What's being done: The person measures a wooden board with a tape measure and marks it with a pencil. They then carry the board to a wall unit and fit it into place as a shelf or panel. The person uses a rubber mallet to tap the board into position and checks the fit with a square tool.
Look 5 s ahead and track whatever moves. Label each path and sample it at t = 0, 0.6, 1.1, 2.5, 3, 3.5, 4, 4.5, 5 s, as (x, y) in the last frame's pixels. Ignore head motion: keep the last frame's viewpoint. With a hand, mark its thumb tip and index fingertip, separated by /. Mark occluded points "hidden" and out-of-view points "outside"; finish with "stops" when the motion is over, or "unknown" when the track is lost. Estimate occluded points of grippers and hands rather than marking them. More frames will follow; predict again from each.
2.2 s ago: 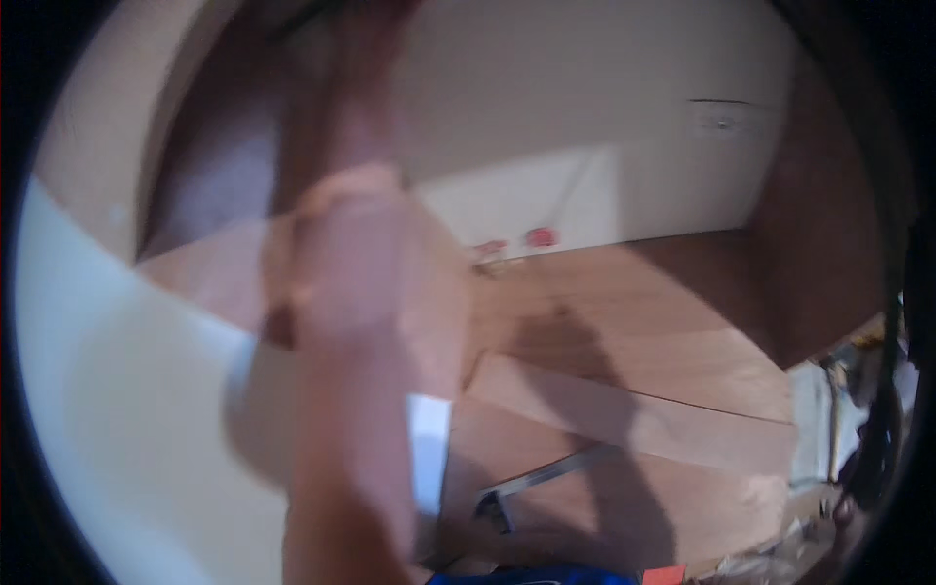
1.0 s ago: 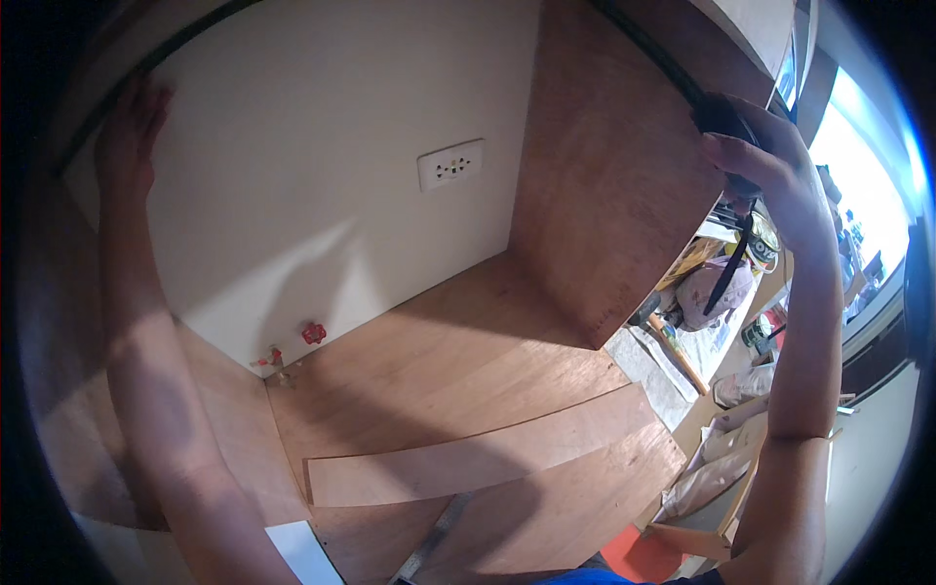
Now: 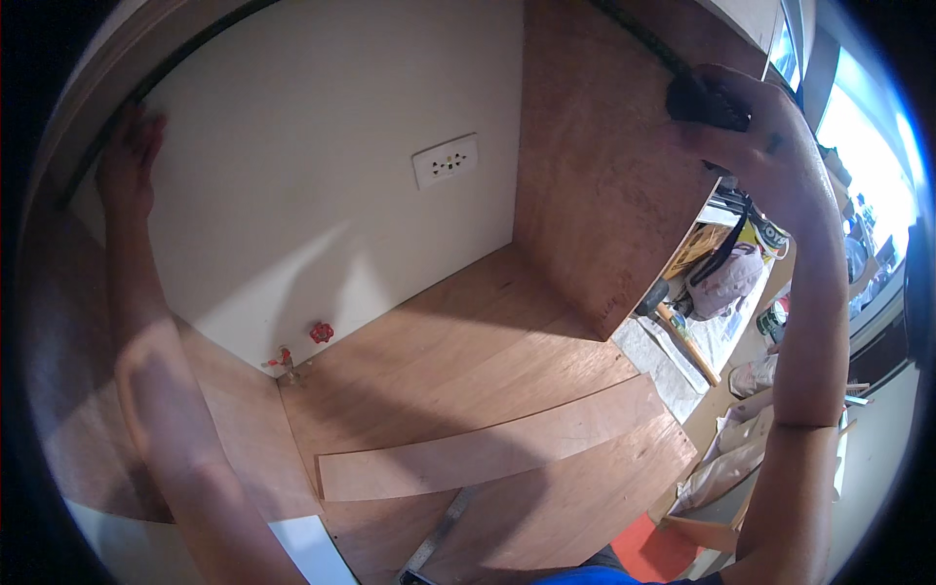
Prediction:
black tape measure with green blade: (705, 102) (702, 100) (704, 106) (695, 120) (708, 191) (766, 465) (796, 538) (815, 481) (806, 442)
right hand: (679, 137)/(690, 81) (672, 135)/(684, 81) (672, 139)/(693, 87) (667, 155)/(694, 97) (674, 206)/(693, 142) (752, 490)/(737, 439) (771, 536)/(759, 527) (801, 475)/(779, 459) (802, 419)/(777, 413)

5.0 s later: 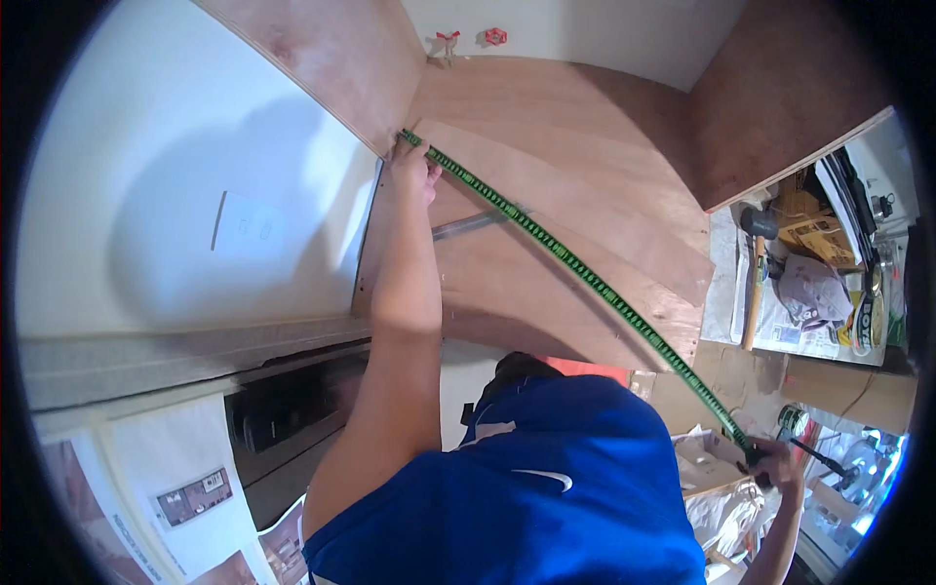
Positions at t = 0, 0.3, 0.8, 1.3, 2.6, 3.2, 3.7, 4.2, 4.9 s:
black tape measure with green blade: (760, 464) (746, 353) (783, 288) (778, 303) (737, 294) (726, 303) (733, 301) (729, 299) (731, 308)
left hand: (428, 142)/(421, 141) (426, 123)/(422, 122) (358, 67)/(364, 72) (353, 65)/(356, 69) (410, 120)/(401, 119) (421, 107)/(400, 98) (695, 263)/(703, 252) (701, 272)/(704, 266) (699, 274)/(703, 267)
right hand: (759, 467)/(751, 438) (733, 372)/(734, 360) (789, 285)/(778, 265) (769, 302)/(766, 302) (724, 297)/(719, 283) (713, 299)/(711, 284) (715, 299)/(713, 285) (717, 301)/(717, 278) (736, 281)/(743, 267)

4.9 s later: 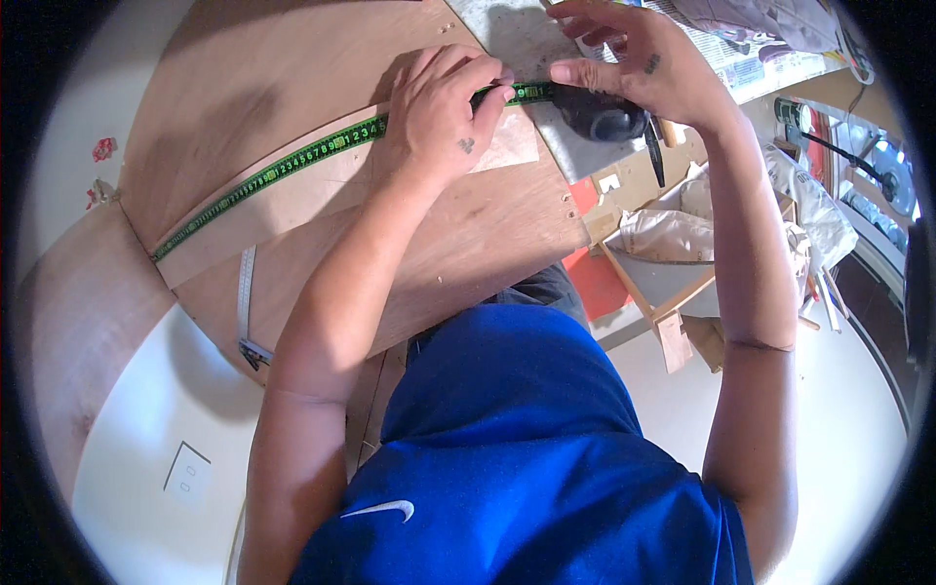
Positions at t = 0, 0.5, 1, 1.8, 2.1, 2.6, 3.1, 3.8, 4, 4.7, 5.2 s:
black tape measure with green blade: (598, 111) (604, 132) (592, 120) (592, 111) (592, 112) (591, 111) (591, 110) (592, 109) (591, 109) (587, 125) (579, 110)
yellow pencil: hidden hidden hidden (577, 173) (565, 178) (564, 176) (563, 175) (565, 174) (567, 172) (671, 153) (586, 80)
right hand: (560, 76)/(573, 24) (825, 169)/(884, 160) unknown

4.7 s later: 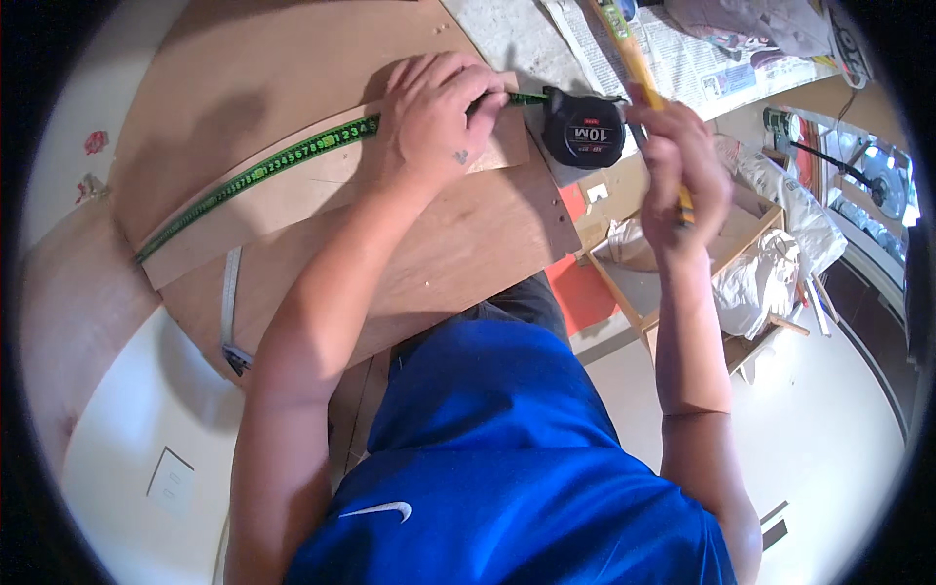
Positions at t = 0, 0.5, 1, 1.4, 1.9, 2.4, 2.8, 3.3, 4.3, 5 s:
black tape measure with green blade: (582, 129) (575, 112) (655, 249) (474, 291) (336, 293) (320, 311) (320, 311) (320, 311) hidden hidden
metal combination square: (230, 312) (230, 312) (230, 312) (230, 312) (237, 286) (182, 365) (447, 157) (491, 112) (508, 122) (500, 119)
yellow pencil: (667, 154) (583, 83) (672, 213) (476, 275) (304, 305) (500, 197) (556, 218) (535, 223) (556, 221) (545, 184)
left hand: (501, 94)/(496, 85) (433, 108)/(419, 101) (242, 282)/(239, 280) (402, 319)/(402, 304) (242, 321)/(212, 328) (170, 413)/(148, 406) (398, 129)/(431, 60) (466, 76)/(454, 28) (493, 77)/(463, 49) (498, 78)/(461, 48)
right hand: (619, 136)/(630, 102) (559, 137)/(572, 73) (645, 221)/(649, 182) (470, 309)/(468, 271) (343, 339)/(309, 318) (462, 233)/(470, 212) (511, 252)/(528, 217) (504, 262)/(509, 231) (530, 255)/(545, 203) (523, 202)/(540, 151)

